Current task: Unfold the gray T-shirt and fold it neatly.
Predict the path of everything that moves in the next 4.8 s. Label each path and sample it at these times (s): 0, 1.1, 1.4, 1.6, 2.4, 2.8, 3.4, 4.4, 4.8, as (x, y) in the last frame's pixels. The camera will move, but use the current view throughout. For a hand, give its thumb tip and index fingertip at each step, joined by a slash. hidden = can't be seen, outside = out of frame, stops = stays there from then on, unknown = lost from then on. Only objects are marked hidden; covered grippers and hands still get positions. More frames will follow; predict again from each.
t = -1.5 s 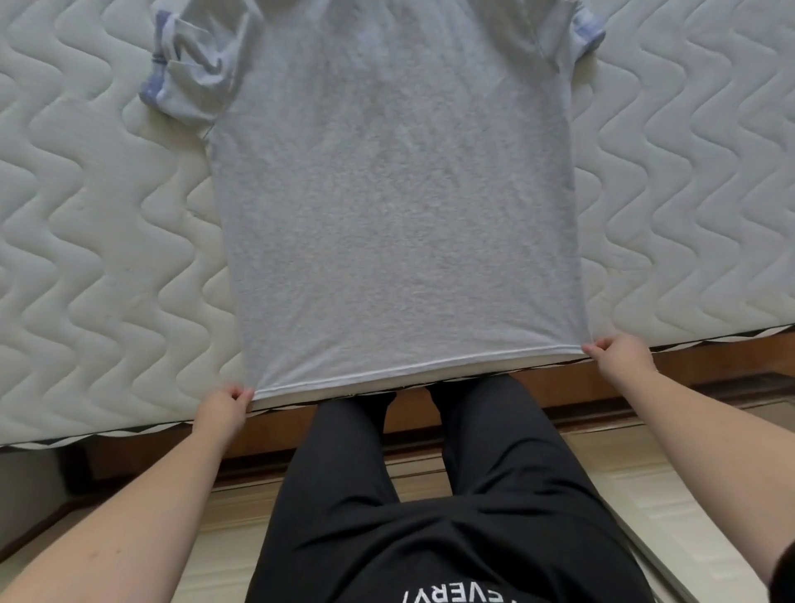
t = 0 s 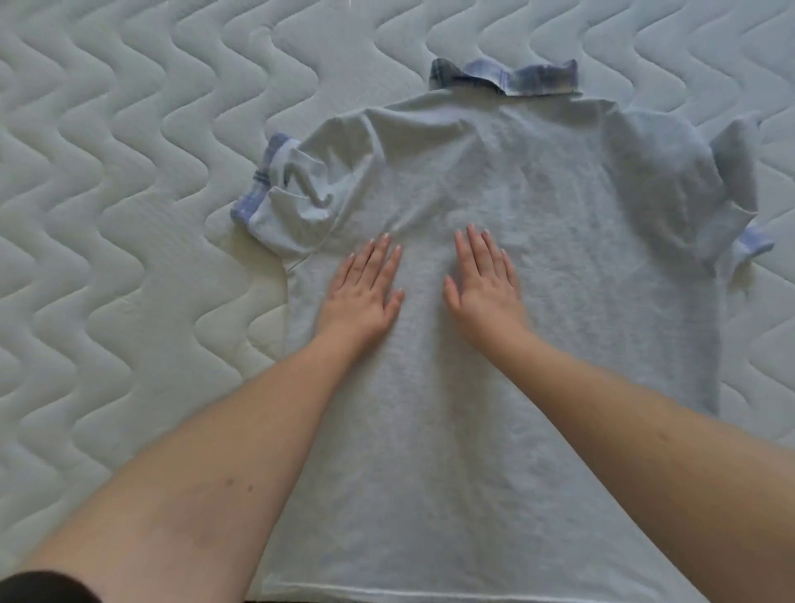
gray T-shirt with plaid trim: (497, 317) (495, 267) (497, 272) (499, 271) (482, 259) stops
left hand: (398, 289)/(392, 244) (361, 226)/(370, 214) (324, 164)/(310, 155) (298, 210)/(283, 184) (212, 169)/(195, 146) (254, 236)/(251, 236) (235, 276)/(245, 291) (233, 253)/(228, 254) (218, 258)/(226, 266)
right hand: (451, 274)/(465, 228) (394, 183)/(382, 143) stops

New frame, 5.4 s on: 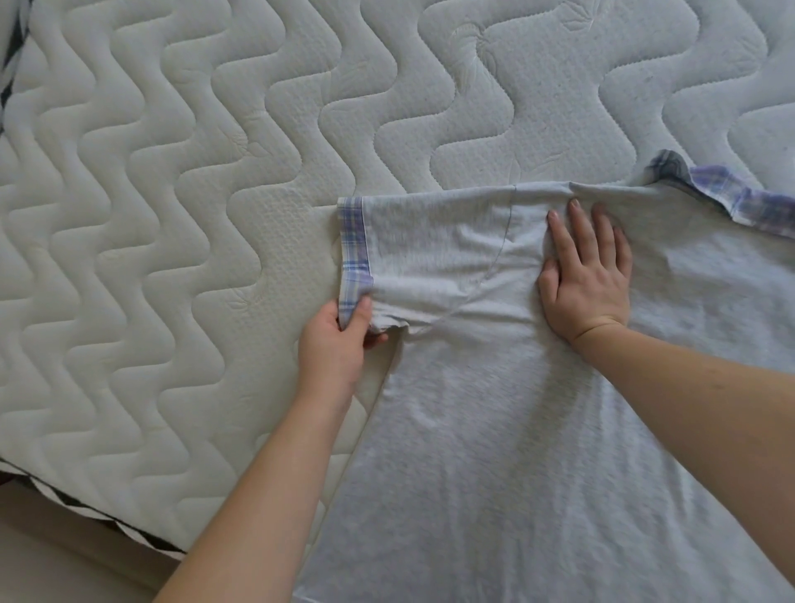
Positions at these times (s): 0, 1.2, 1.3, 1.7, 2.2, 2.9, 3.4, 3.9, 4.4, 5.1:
gray T-shirt with plaid trim: (643, 423) (652, 418) (648, 415) (645, 409) (631, 406) (602, 424) (633, 431) (673, 443) (667, 439) (668, 431)
left hand: (363, 299)/(367, 309) (463, 186)/(460, 174) (499, 198)/(476, 186) (511, 176)/(524, 163) (511, 319)/(506, 270) (782, 408)/outside outside outside outside outside
right hand: (549, 260)/(556, 210) (550, 263)/(556, 212) (550, 263)/(556, 212) (550, 262)/(557, 211) (553, 261)/(568, 210) outside outside outside outside outside

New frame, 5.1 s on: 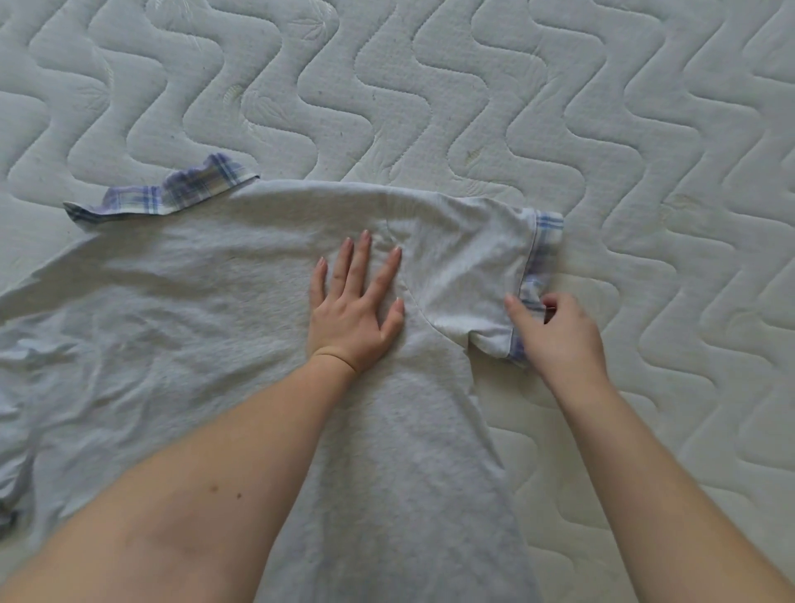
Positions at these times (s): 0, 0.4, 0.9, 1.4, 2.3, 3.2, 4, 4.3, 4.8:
gray T-shirt with plaid trim: (236, 410) (236, 422) (245, 421) (254, 412) (235, 411) (249, 443) (244, 410) (241, 413) (256, 437)
left hand: (397, 299)/(392, 248) (395, 299)/(389, 247) (396, 297)/(388, 248) (399, 307)/(387, 262) (403, 304)/(390, 249) (458, 362)/(447, 359) (410, 244)/(410, 191) (410, 247)/(409, 189) (350, 319)/(341, 264)
right hand: (510, 296)/(531, 311) (507, 349)/(519, 347) (493, 249)/(507, 230) (422, 199)/(431, 180) (429, 235)/(422, 221) (510, 396)/(497, 373) (431, 272)/(458, 224) (457, 280)/(499, 235) (464, 274)/(500, 230)

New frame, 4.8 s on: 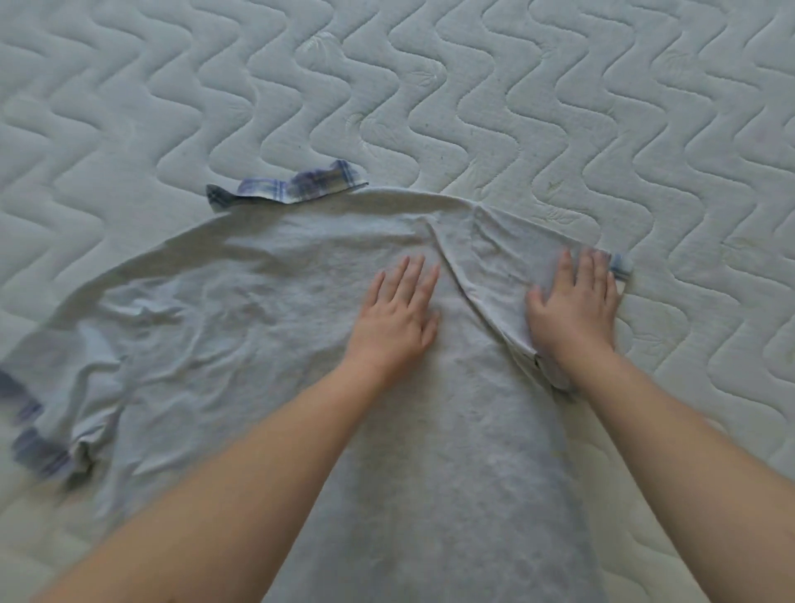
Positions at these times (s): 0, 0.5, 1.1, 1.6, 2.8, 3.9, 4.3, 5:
gray T-shirt with plaid trim: (329, 416) (343, 413) (332, 399) (335, 393) (330, 421) (326, 445) (331, 469) (332, 462)
left hand: (433, 311)/(431, 262) (161, 350)/(130, 309) (151, 403)/(124, 366) (152, 400)/(136, 367) outside/(239, 565) outside outside outside
right hand: (539, 283)/(572, 249) (195, 313)/(185, 266) (153, 293)/(157, 250) (123, 255)/(142, 251) (285, 575)/(273, 522) outside outside outside/(457, 581)

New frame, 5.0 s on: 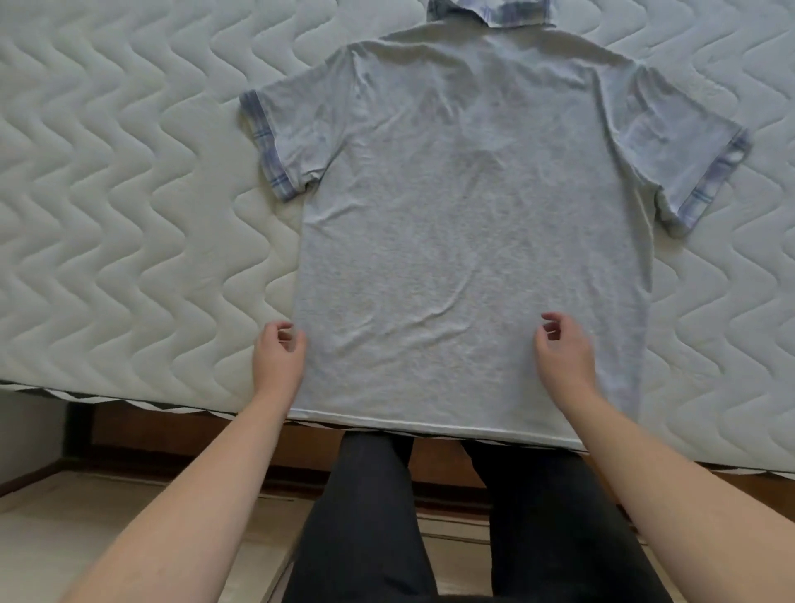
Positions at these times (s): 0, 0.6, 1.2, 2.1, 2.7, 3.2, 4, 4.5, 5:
gray T-shirt with plaid trim: (478, 218) (471, 214) (471, 201) (491, 221) (495, 223) (503, 219) (500, 204) stops
left hand: (301, 332)/(291, 328) (278, 178)/(256, 181) (319, 95)/(317, 88) (398, 61)/(397, 57) (402, 52)/(392, 51) (408, 39)/(402, 20) (357, 271)/(353, 280) (356, 320)/(356, 323) (362, 340)/(365, 352)
right hand: (539, 329)/(542, 318) (382, 168)/(388, 152) (384, 75)/(374, 84) (442, 85)/(429, 88) (466, 108)/(465, 109) (492, 114)/(502, 121) (371, 243)/(372, 241) (372, 279)/(378, 283) (382, 348)/(385, 337)

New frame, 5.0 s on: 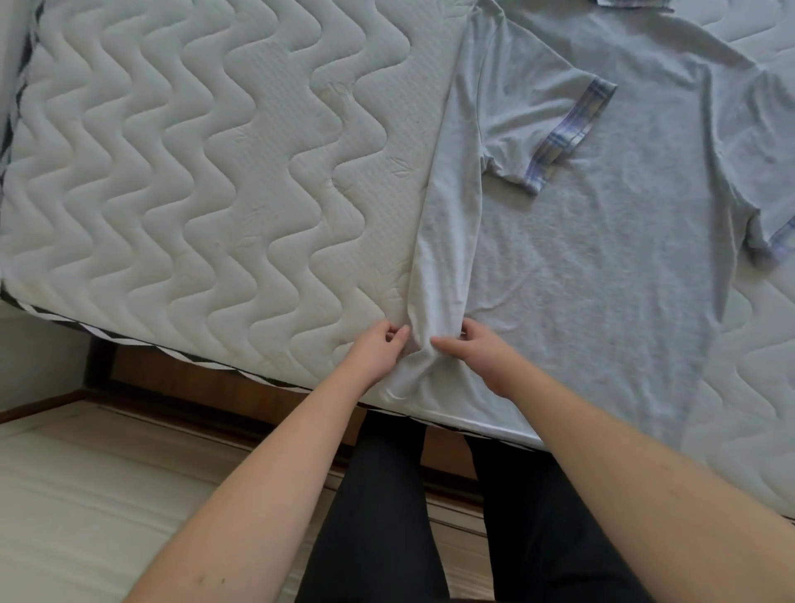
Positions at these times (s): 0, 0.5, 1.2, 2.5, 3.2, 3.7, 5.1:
gray T-shirt with plaid trim: (578, 205) (577, 219) (569, 223) (578, 207) (586, 197) stops
left hand: (406, 326)/(406, 339) (409, 354)/(401, 361) (392, 389)/(384, 390) (436, 187)/(423, 183) (470, 37)/(476, 14) (482, 4)/(472, 2) (486, 94)/(474, 96)
right hand: (428, 339)/(430, 326) (447, 376)/(444, 373) (434, 402)/(442, 411) (497, 173)/(493, 189) (576, 151)/(566, 187) (583, 99)/(586, 112) (526, 184)/(533, 129)

